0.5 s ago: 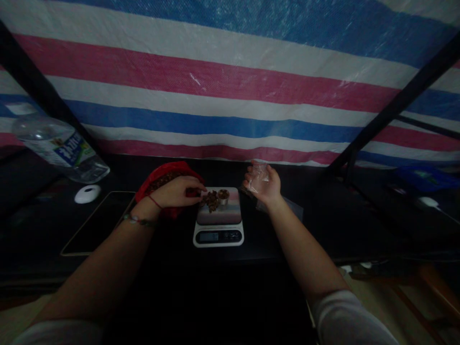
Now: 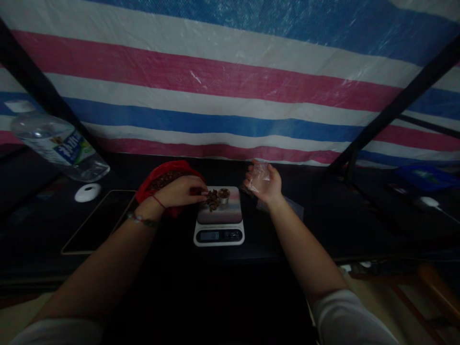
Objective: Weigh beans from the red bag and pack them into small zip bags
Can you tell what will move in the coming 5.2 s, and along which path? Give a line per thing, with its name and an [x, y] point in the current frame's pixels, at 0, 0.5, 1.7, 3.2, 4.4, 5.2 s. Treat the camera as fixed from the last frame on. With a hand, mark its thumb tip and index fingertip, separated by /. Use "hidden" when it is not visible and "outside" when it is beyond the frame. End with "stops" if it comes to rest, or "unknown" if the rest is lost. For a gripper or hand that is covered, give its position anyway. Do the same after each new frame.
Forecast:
small clear zip bag: [259, 178] [259, 178] [260, 178] [200, 184] [205, 180] [208, 188]
left hand: [206, 199]/[207, 195] [207, 205]/[210, 200] [189, 190]/[193, 191] [211, 197]/[207, 172] [204, 191]/[205, 164] [219, 196]/[216, 177]
right hand: [268, 164]/[256, 162] [267, 164]/[256, 162] [267, 165]/[257, 162] [189, 197]/[184, 169] [215, 187]/[210, 174] [195, 205]/[199, 170]

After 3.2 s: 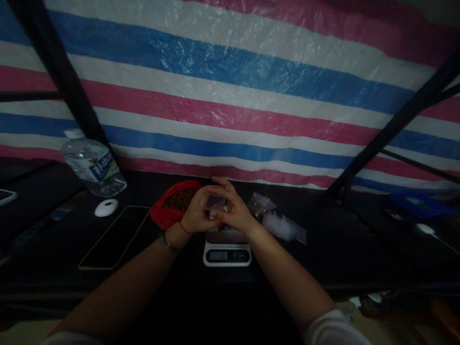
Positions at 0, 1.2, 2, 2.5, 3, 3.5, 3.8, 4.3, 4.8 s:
small clear zip bag: [217, 204] [218, 200] [223, 208] [256, 195] [246, 203] [239, 211] stops
small clear plastic cup: hidden hidden hidden [232, 216] [227, 204] [225, 207] [226, 209] [227, 213] [230, 210]
left hand: [224, 216]/[221, 193] [216, 210]/[218, 186] [231, 215]/[229, 198] [233, 220]/[232, 201] [230, 210]/[234, 198] [230, 214]/[231, 199] [231, 216]/[232, 205] [230, 218]/[236, 209] [231, 214]/[239, 200]
right hand: [210, 215]/[208, 191] [226, 207]/[223, 195] [212, 224]/[218, 192] [254, 191]/[252, 178] [242, 209]/[239, 197] [234, 218]/[233, 207] stops

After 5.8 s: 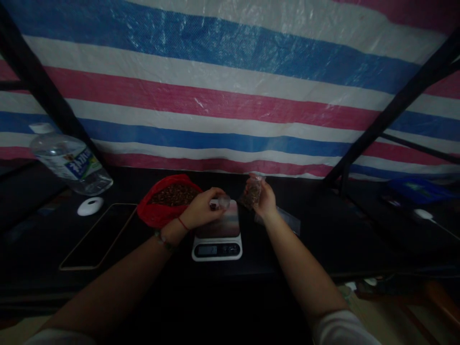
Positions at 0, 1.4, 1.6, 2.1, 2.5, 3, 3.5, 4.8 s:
small clear zip bag: [252, 191] [252, 189] [252, 189] [251, 189] [251, 188] [246, 195] [238, 196] [244, 199]
handful of brown beans: hidden [213, 216] [214, 215] [213, 215] [214, 215] [210, 207] [231, 188] [246, 185]
left hand: [223, 209]/[226, 197] [210, 220]/[219, 215] [210, 217]/[217, 213] [212, 220]/[218, 214] [212, 215]/[218, 212] [212, 210]/[216, 207] [232, 195]/[235, 193] [246, 191]/[252, 191]
right hand: [262, 180]/[254, 176] [259, 178]/[251, 181] [258, 179]/[251, 179] [257, 180]/[250, 178] [257, 180]/[250, 179] [249, 190]/[242, 181] [239, 201]/[234, 189] [248, 190]/[239, 189]

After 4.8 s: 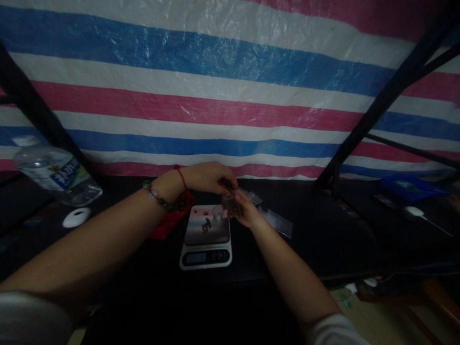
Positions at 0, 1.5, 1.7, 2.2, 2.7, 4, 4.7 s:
small clear zip bag: [231, 204] [239, 198] [238, 199] [237, 200] [237, 200] [243, 194] [234, 205]
handful of brown beans: [229, 190] [239, 202] [238, 202] [237, 204] [237, 203] [242, 199] [235, 209]
left hand: [231, 196]/[238, 195] [196, 207]/[199, 210] [202, 211]/[205, 214] [209, 230]/[212, 226] [204, 216]/[205, 219] [219, 185]/[223, 186] [206, 217]/[210, 216]
right hand: [235, 195]/[227, 194] [245, 191]/[234, 185] [245, 191]/[233, 185] [243, 191]/[232, 186] [241, 192]/[231, 187] [249, 188]/[238, 183] [235, 199]/[226, 191]

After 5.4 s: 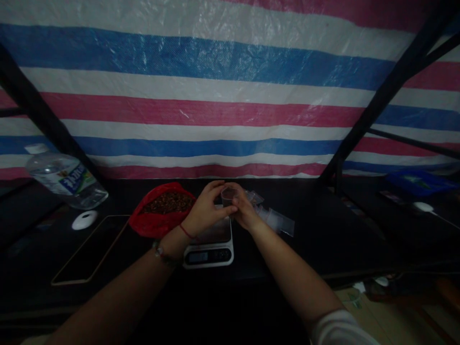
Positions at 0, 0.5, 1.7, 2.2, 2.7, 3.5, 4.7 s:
small clear zip bag: [227, 197] [194, 186] [188, 206] [187, 206] [181, 204] [184, 202] [210, 207]
small clear plastic cup: [218, 216] [218, 216] [228, 198] [231, 194] [233, 194] [233, 194] hidden
handful of brown beans: [211, 198] [194, 191] [187, 211] [187, 211] [182, 208] [183, 205] [208, 212]
left hand: [236, 208]/[232, 189] [189, 175]/[194, 176] [189, 192]/[193, 194] [189, 192]/[188, 193] [180, 189]/[180, 190] [183, 190]/[187, 187] [207, 222]/[214, 209]
right hand: [234, 199]/[228, 187] [221, 209]/[221, 187] [225, 202]/[227, 193] [227, 199]/[230, 185] [229, 197]/[232, 185] [231, 198]/[232, 187] [220, 202]/[222, 200]

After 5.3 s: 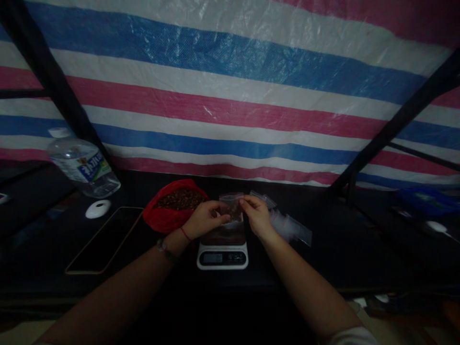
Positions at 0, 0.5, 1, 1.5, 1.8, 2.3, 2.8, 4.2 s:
small clear zip bag: [230, 209] [221, 201] [226, 209] [228, 214] [230, 214] [229, 218] [229, 220] [232, 220]
handful of brown beans: [231, 213] [222, 205] [226, 213] [229, 218] [232, 217] [229, 219] [230, 222] [232, 222]
left hand: [229, 218]/[229, 212] [226, 208]/[226, 203] [223, 204]/[224, 205] [224, 203]/[219, 205] [224, 204]/[220, 206] [226, 208]/[223, 209] [226, 211]/[224, 212] [228, 214]/[228, 216]
right hand: [239, 201]/[237, 201] [228, 213]/[230, 210] [232, 209]/[231, 203] [235, 203]/[233, 204] [239, 202]/[237, 202] [234, 208]/[232, 209] [232, 211]/[231, 213] [240, 206]/[234, 212]

